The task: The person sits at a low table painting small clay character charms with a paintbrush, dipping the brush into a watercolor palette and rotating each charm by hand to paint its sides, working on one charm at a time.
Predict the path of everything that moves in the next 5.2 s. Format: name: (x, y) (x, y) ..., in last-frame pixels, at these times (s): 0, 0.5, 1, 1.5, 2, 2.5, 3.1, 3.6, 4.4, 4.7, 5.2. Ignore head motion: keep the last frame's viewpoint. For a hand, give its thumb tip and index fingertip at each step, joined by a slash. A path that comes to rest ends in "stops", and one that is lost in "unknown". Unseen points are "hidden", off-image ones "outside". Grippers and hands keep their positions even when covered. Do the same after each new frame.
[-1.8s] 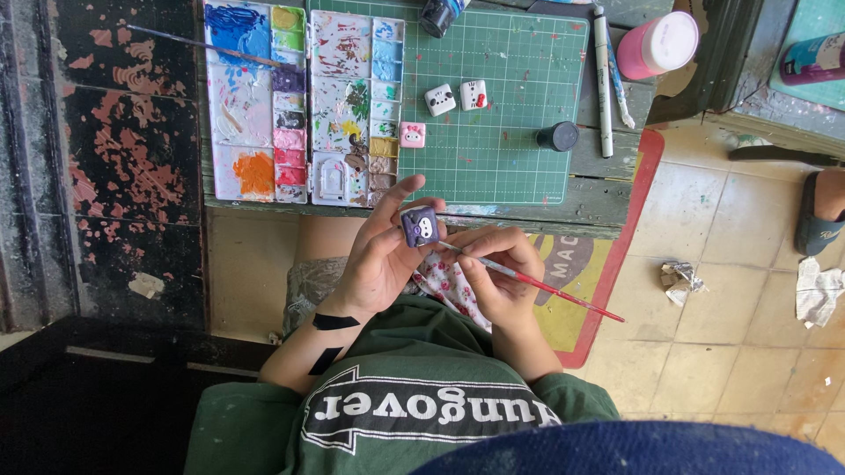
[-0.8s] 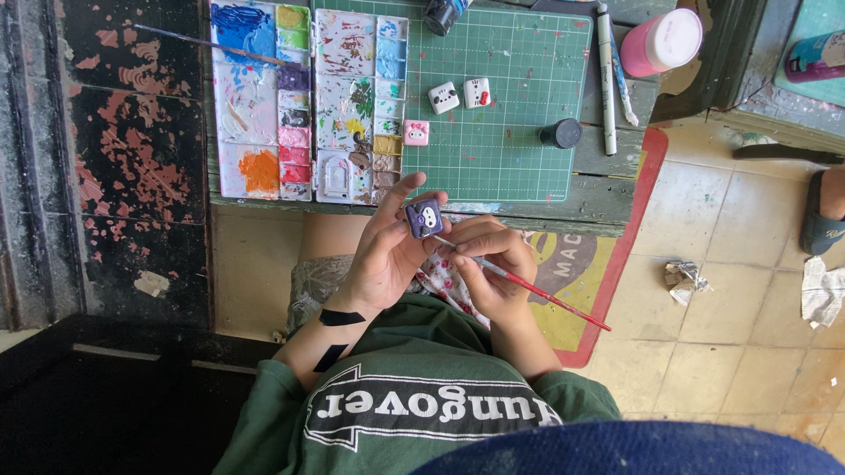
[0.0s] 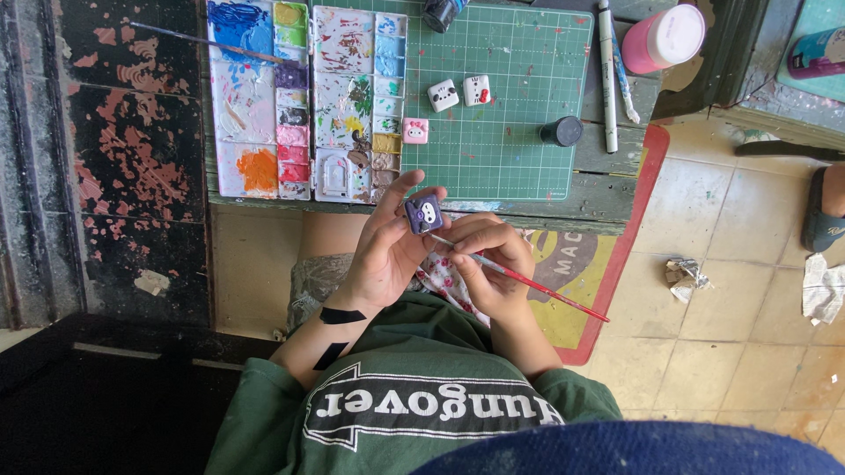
purple clay character charm: (424, 214) (427, 217) (440, 216) (445, 215) (447, 214) (447, 214) (454, 215) (452, 218) (453, 223) stops
red-handled paintbrush: (520, 278) (522, 278) (536, 274) (541, 270) (543, 270) (545, 270) (554, 271) (543, 279) stops
left hand: (403, 215)/(420, 174) (407, 220)/(423, 178) (423, 219)/(436, 177) (427, 217)/(441, 176) (430, 218)/(443, 177) (429, 217)/(442, 176) (437, 216)/(451, 178) (434, 223)/(446, 182) (438, 231)/(447, 189) stops
right hand: (449, 253)/(463, 248) (452, 251)/(466, 246) (468, 247)/(481, 243) (476, 245)/(489, 243) (478, 245)/(491, 243) (480, 244)/(493, 240) (489, 243)/(504, 239) (479, 250)/(492, 246) (473, 260)/(487, 257) (474, 258)/(484, 254) (478, 263)/(489, 258)

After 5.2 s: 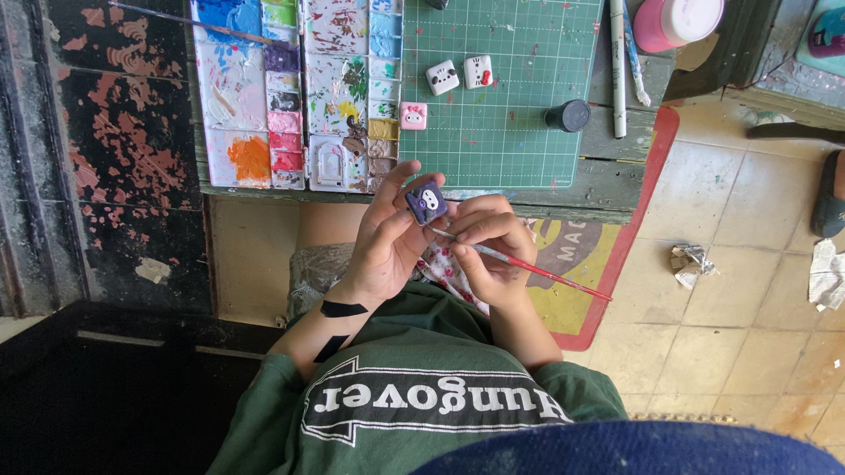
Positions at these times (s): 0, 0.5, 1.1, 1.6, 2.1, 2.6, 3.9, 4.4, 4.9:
purple clay character charm: (426, 202) (425, 202) (424, 203) (436, 197) (436, 193) (440, 201) (451, 201) stops
red-handled paintbrush: (522, 264) (519, 260) (521, 258) (562, 229) (568, 220) (539, 195) (550, 202) (542, 203) (538, 202)
left hand: (409, 211)/(417, 162) (408, 213)/(415, 162) (407, 215)/(414, 165) (426, 211)/(407, 163) (414, 176)/(446, 171) (427, 172)/(459, 179) (438, 176)/(468, 178) (433, 176)/(463, 176) (434, 179)/(461, 173)
right hand: (453, 242)/(466, 236) (452, 237)/(466, 231) (456, 233)/(470, 229) (522, 196)/(530, 193) (520, 200)/(525, 200) (489, 184)/(491, 189) (500, 195)/(502, 199) (484, 197)/(489, 202) (479, 195)/(483, 199)

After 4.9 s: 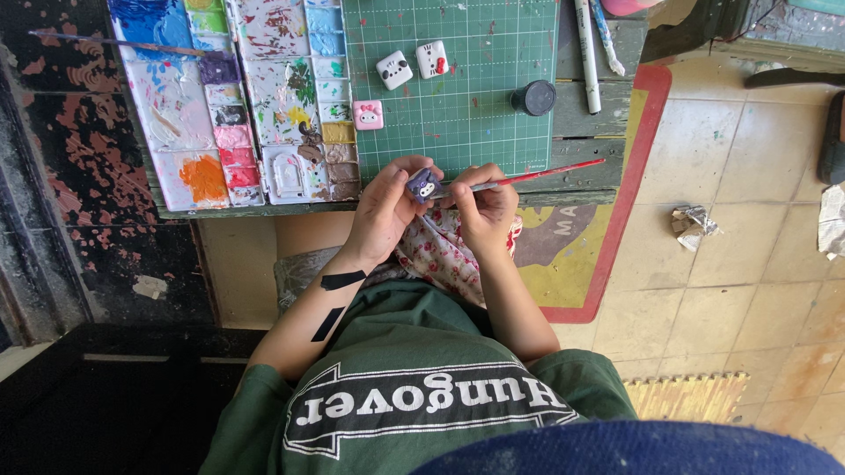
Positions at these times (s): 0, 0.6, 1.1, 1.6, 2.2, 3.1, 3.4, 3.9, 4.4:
purple clay character charm: (422, 186) (417, 189) (413, 189) (418, 190) (416, 192) (401, 208) (403, 206) (391, 203) (392, 192)
red-handled paintbrush: (519, 179) (514, 183) (517, 183) (523, 183) (544, 191) (520, 181) (522, 186) (523, 188) (516, 200)
left hand: (402, 166)/(432, 157) (397, 175)/(422, 160) (394, 174)/(421, 159) (398, 174)/(425, 159) (398, 173)/(425, 161) (385, 177)/(420, 182) (386, 178)/(422, 180) (393, 220)/(403, 179) (393, 209)/(395, 170)
right hand: (455, 178)/(461, 182) (452, 179)/(457, 182) (459, 174)/(464, 178) (473, 172)/(477, 177) (503, 165)/(503, 168) (471, 175)/(469, 180) (476, 170)/(476, 172) (477, 168)/(477, 168) (468, 167)/(472, 161)

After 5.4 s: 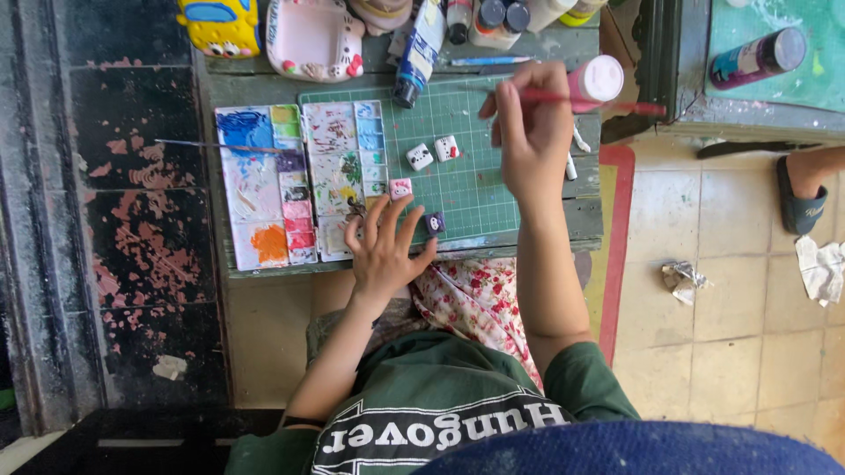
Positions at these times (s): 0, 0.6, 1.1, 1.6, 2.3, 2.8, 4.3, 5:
purple clay character charm: (434, 223) (434, 223) (434, 223) (434, 223) (434, 223) (404, 239) stops
red-handled paintbrush: (581, 102) (429, 83) (308, 67) (303, 120) (510, 236) (491, 235) stops
left hand: (438, 228)/(420, 200) (422, 223)/(403, 197) (409, 226)/(393, 199) (409, 231)/(394, 199) (399, 248)/(389, 227) stops

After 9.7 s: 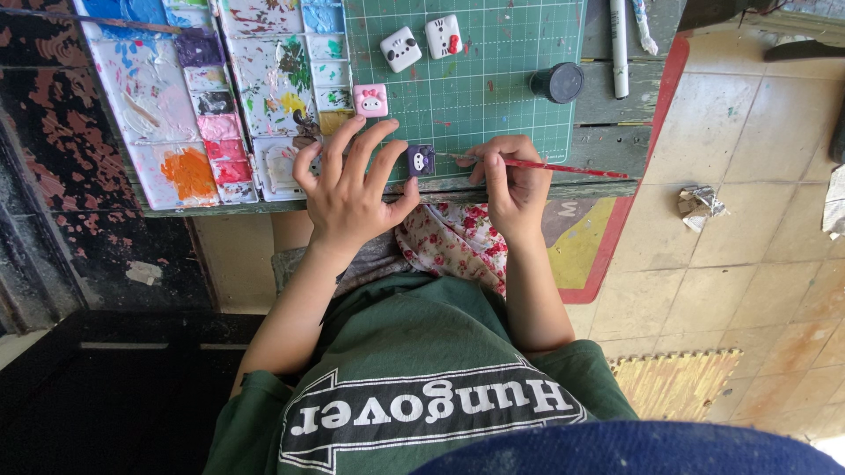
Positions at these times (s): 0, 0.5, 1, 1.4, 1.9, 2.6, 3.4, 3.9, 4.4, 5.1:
right hand: (491, 152)/(487, 153) (490, 154)/(487, 154) (489, 156)/(486, 155) (490, 155)/(487, 155) (507, 150)/(498, 151) (496, 158)/(497, 155) (496, 157)/(494, 152) (509, 147)/(507, 144) (510, 143)/(504, 144) (484, 154)/(493, 150)

